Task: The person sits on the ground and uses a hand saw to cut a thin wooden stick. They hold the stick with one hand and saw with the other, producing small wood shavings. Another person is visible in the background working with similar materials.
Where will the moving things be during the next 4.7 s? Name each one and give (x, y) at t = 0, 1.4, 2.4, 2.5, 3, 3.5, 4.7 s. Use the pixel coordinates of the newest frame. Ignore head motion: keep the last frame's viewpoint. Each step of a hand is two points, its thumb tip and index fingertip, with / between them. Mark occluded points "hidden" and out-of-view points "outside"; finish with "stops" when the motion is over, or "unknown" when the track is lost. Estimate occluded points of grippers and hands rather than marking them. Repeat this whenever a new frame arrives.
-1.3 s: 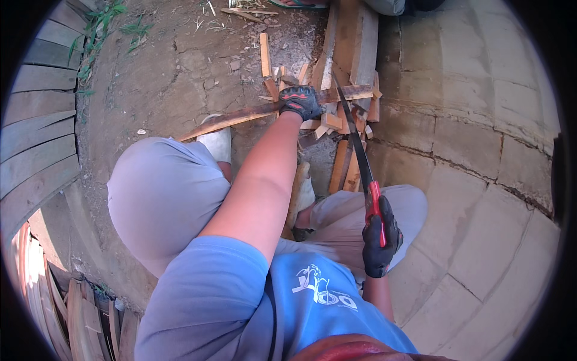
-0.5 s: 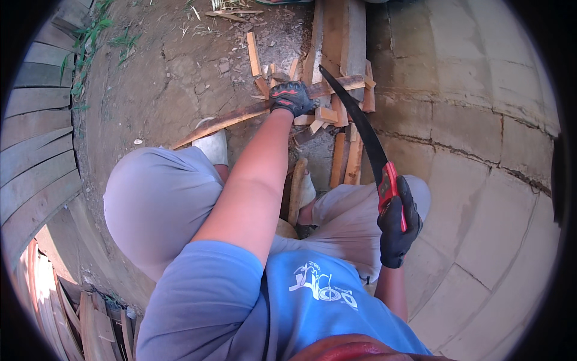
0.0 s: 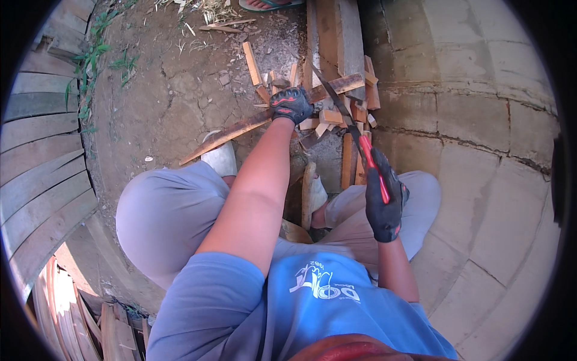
hand saw with red handle: (356, 133) (349, 128) (348, 125) (346, 115) (326, 76) (339, 108) (342, 109)
left hand: (313, 104)/(300, 97) (313, 108)/(304, 98) (315, 107)/(300, 98) (312, 106)/(302, 99) (325, 101)/(315, 95) (319, 102)/(315, 96) (317, 101)/(313, 96)
right hand: (373, 171)/(373, 151) (366, 171)/(368, 152) (363, 167)/(365, 147) (360, 148)/(361, 129) (335, 100)/(337, 86) (355, 144)/(356, 124) (363, 142)/(364, 122)

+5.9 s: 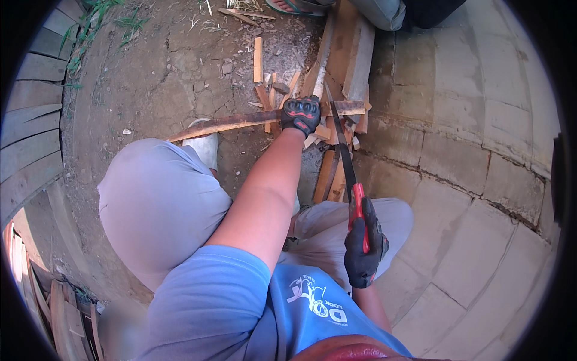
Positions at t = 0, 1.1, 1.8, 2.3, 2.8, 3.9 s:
hand saw with red handle: (348, 165) (351, 168) (335, 101) (347, 165) (353, 156) (357, 128)
right hand: (358, 221)/(363, 203) (361, 227)/(367, 206) (338, 130)/(343, 114) (357, 215)/(362, 197) (363, 202)/(368, 182) (369, 164)/(375, 145)

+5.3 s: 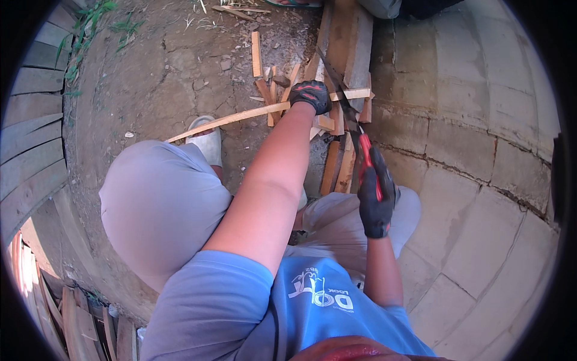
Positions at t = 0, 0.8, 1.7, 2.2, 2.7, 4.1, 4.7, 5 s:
hand saw with red handle: (355, 127) (347, 98) (338, 82) (366, 163) (342, 99) (353, 121) (345, 88) (347, 91)
right hand: (369, 170)/(372, 151) (355, 125)/(358, 108) (348, 108)/(350, 92) (381, 217)/(385, 197) (353, 130)/(355, 112) (369, 163)/(371, 144) (358, 119)/(360, 103) (357, 120)/(360, 103)

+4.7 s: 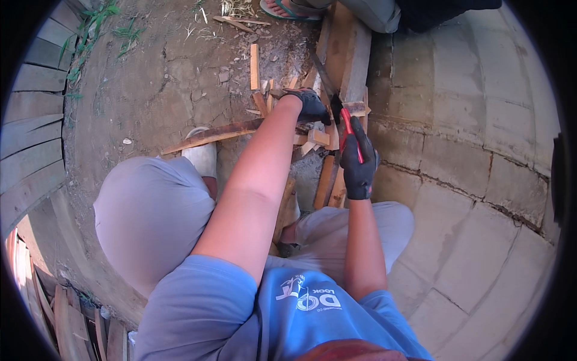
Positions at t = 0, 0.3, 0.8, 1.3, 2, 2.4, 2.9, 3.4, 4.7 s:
hand saw with red handle: (338, 105) (341, 108) (355, 179) (357, 154) (342, 104) (363, 198) (349, 127) (338, 97) (354, 183)
left hand: (329, 122)/(317, 120) (325, 124)/(317, 118) (322, 115)/(316, 114) (316, 110)/(311, 111) (319, 113)/(310, 109) (315, 112)/(307, 108) (318, 112)/(308, 109) stops
right hand: (350, 137)/(353, 120) (349, 137)/(353, 120) (361, 230)/(369, 209) (359, 187)/(366, 166) (340, 130)/(347, 112) (357, 241)/(373, 220) (346, 158)/(352, 139) (335, 121)/(341, 104) (347, 241)/(362, 215)

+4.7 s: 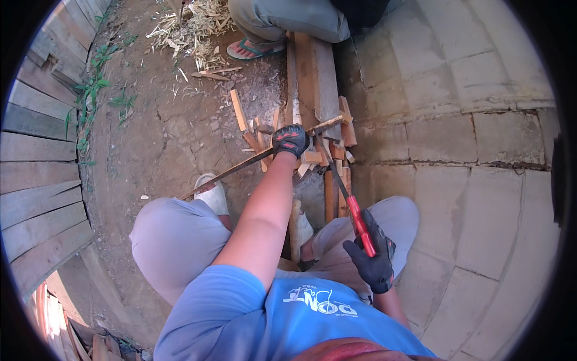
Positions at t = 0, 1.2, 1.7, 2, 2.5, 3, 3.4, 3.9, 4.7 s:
hand saw with red handle: (343, 188) (327, 131) (327, 130) (323, 134) (323, 143) (316, 134) (338, 173) (338, 168) (328, 153)
right hand: (350, 242)/(358, 215) (341, 152)/(342, 137) (336, 157)/(334, 141) (333, 161)/(334, 145) (333, 172)/(336, 156) (326, 161)/(330, 145) (353, 216)/(358, 198) (360, 204)/(362, 183) (344, 184)/(344, 168)

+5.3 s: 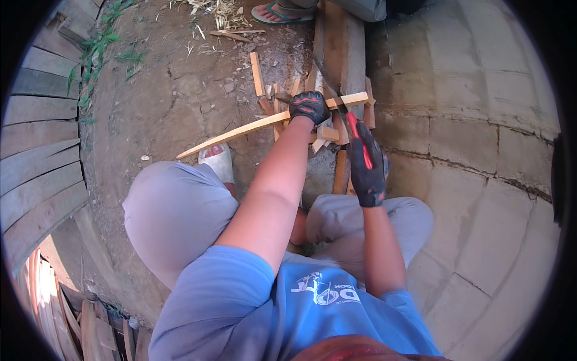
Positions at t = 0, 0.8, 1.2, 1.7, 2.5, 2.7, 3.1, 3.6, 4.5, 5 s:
hand saw with red handle: (345, 110) (341, 102) (368, 172) (339, 106) (346, 116) (340, 96) (371, 175) (337, 92) (368, 181) (340, 103)
right hand: (357, 143)/(360, 128) (354, 130)/(355, 116) (383, 222)/(387, 205) (351, 133)/(353, 117) (362, 143)/(365, 126) (350, 118)/(351, 103) (386, 223)/(388, 207) (344, 112)/(345, 96) (373, 228)/(379, 206) (349, 128)/(351, 111)

